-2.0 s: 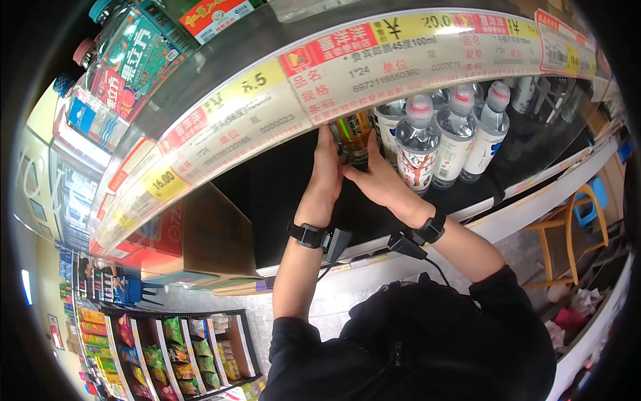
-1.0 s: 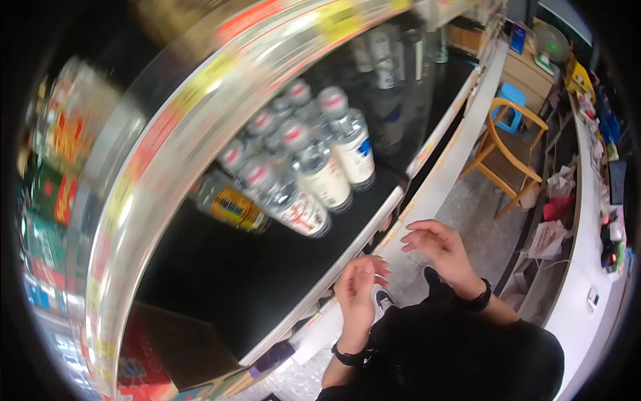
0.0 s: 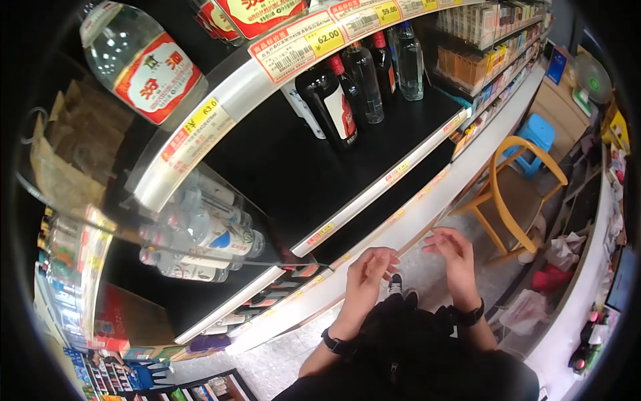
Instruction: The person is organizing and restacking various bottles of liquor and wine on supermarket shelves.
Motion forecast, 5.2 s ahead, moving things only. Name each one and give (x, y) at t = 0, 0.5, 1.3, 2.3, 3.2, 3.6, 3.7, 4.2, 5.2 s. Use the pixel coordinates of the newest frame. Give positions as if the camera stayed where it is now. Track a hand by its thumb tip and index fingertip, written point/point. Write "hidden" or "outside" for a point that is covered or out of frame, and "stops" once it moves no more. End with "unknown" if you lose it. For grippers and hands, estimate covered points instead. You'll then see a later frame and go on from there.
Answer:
clear glass liquor bottle with blue cap: (410, 64) (410, 64) (423, 59) (421, 70) (401, 129) (365, 183) (362, 194) (391, 249) (271, 355)
left hand: (384, 250)/(393, 249) (379, 205)/(389, 204) (428, 66)/(390, 47) (421, 73)/(385, 71) (422, 149)/(365, 124) (378, 214)/(330, 173) (381, 230)/(329, 182) (400, 293)/(356, 234) (285, 376)/(239, 345)
right hand: (438, 231)/(430, 225) (426, 152)/(423, 146) (443, 94)/(435, 88) (449, 81)/(443, 74) (446, 100)/(430, 108) (431, 151)/(406, 157) (426, 160)/(401, 165) (457, 225)/(438, 225) (325, 329)/(312, 327)

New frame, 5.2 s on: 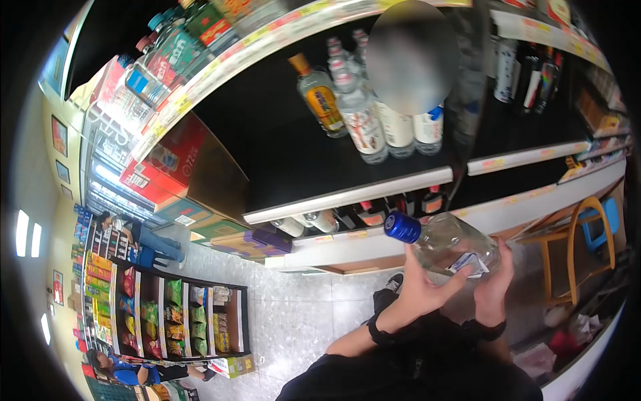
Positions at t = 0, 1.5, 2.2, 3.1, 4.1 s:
clear glass liquor bottle with blue cap: (451, 247) (309, 114) (311, 117) (314, 127) (331, 98)
left hand: (465, 273)/(425, 221) (332, 150)/(316, 122) (317, 152)/(318, 150) (306, 139)/(323, 138) (346, 186)/(358, 197)
right hand: (502, 239)/(486, 236) (335, 182)/(349, 154) (340, 177)/(349, 153) (340, 166)/(354, 143) (401, 193)/(398, 189)

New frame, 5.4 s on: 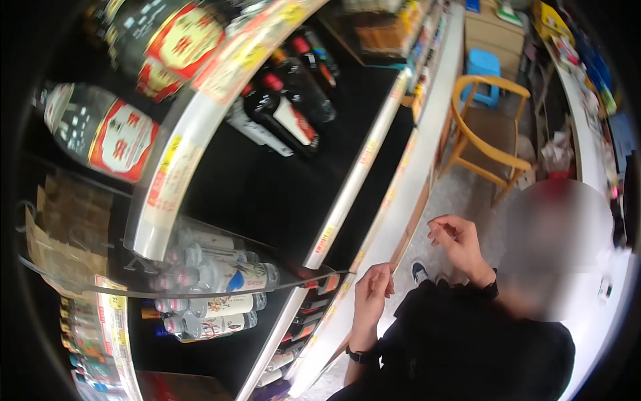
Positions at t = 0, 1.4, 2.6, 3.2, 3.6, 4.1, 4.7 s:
dark wine bottle with red foil neck: (283, 117) (313, 129) (346, 182) (394, 255) (370, 342) outside (200, 394)
left hand: (386, 270)/(394, 268) (302, 120)/(265, 132) (381, 180)/(335, 167) (427, 287)/(375, 259) (393, 352)/(353, 344) outside/(245, 391) (194, 385)/(192, 380)
right hand: (431, 229)/(427, 229) (376, 108)/(370, 102) (399, 120)/(380, 123) (464, 212)/(444, 205) (440, 317)/(425, 291) outside/(292, 379) outside/(224, 376)

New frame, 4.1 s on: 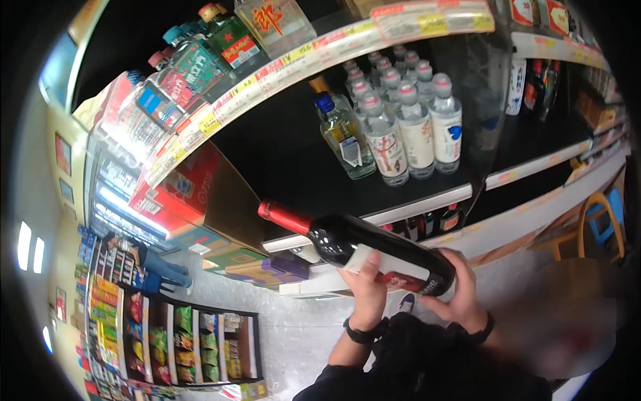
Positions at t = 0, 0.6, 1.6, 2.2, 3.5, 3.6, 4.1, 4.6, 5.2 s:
dark wine bottle with red foil neck: (369, 253) (284, 196) (286, 141) (305, 129) (309, 128) (309, 128) (309, 128) hidden hidden
left hand: (367, 245)/(351, 229) (283, 186)/(279, 182) (303, 133)/(269, 131) (315, 112)/(281, 110) (332, 166)/(319, 182) (349, 187)/(330, 202) (436, 214)/(413, 226) (582, 224)/(570, 230) (560, 161)/(554, 175)
right hand: (419, 291)/(438, 242) (329, 246)/(342, 197) (310, 206)/(314, 165) (308, 194)/(319, 163) (397, 226)/(396, 211) (397, 227)/(398, 214) (460, 242)/(460, 230) (572, 264)/(572, 256) (575, 213)/(574, 209)

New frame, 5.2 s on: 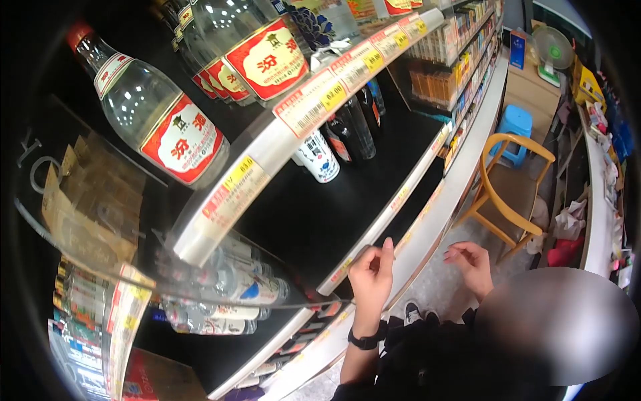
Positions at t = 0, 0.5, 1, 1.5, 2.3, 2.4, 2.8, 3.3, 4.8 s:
white liquor bottle with blue pattern and cap: (317, 156) (317, 156) (328, 156) (324, 173) (339, 182) (345, 185) (365, 220) (436, 258) (183, 387)
left hand: (389, 242)/(389, 260) (360, 214)/(361, 228) (327, 139)/(286, 140) (307, 152)/(281, 155) (315, 168)/(299, 172) (329, 169)/(315, 169) (372, 214)/(348, 199) (439, 294)/(405, 249) (198, 397)/(178, 381)
right hand: (452, 254)/(449, 249) (422, 219)/(421, 215) (421, 177)/(418, 175) (416, 168)/(412, 167) (383, 159)/(374, 144) (388, 162)/(378, 153) (419, 226)/(408, 213) (468, 281)/(461, 259) outside/(209, 381)

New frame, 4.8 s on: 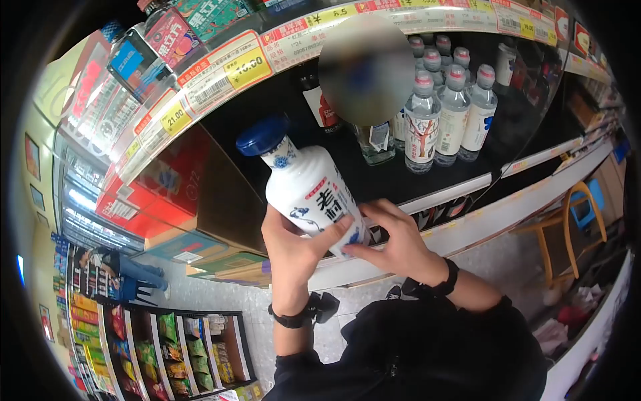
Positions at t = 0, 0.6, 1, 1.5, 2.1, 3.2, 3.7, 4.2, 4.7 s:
white liquor bottle with blue pattern and cap: (311, 192) (322, 123) (324, 120) (324, 113) (343, 113) (343, 113) hidden hidden hidden
left hand: (347, 213)/(313, 176) (341, 139)/(310, 113) (341, 130)/(316, 105) (340, 127)/(313, 102) (328, 133)/(296, 111) (561, 199)/(555, 203) (563, 150)/(560, 153) (571, 127)/(567, 128) (569, 117)/(558, 113)
right hand: (347, 244)/(358, 200) (332, 187)/(354, 146) (328, 181)/(353, 145) (326, 169)/(353, 136) (413, 218)/(410, 187) (582, 252)/(581, 248) (576, 180)/(575, 175) (574, 124)/(577, 115) (555, 83)/(554, 70)

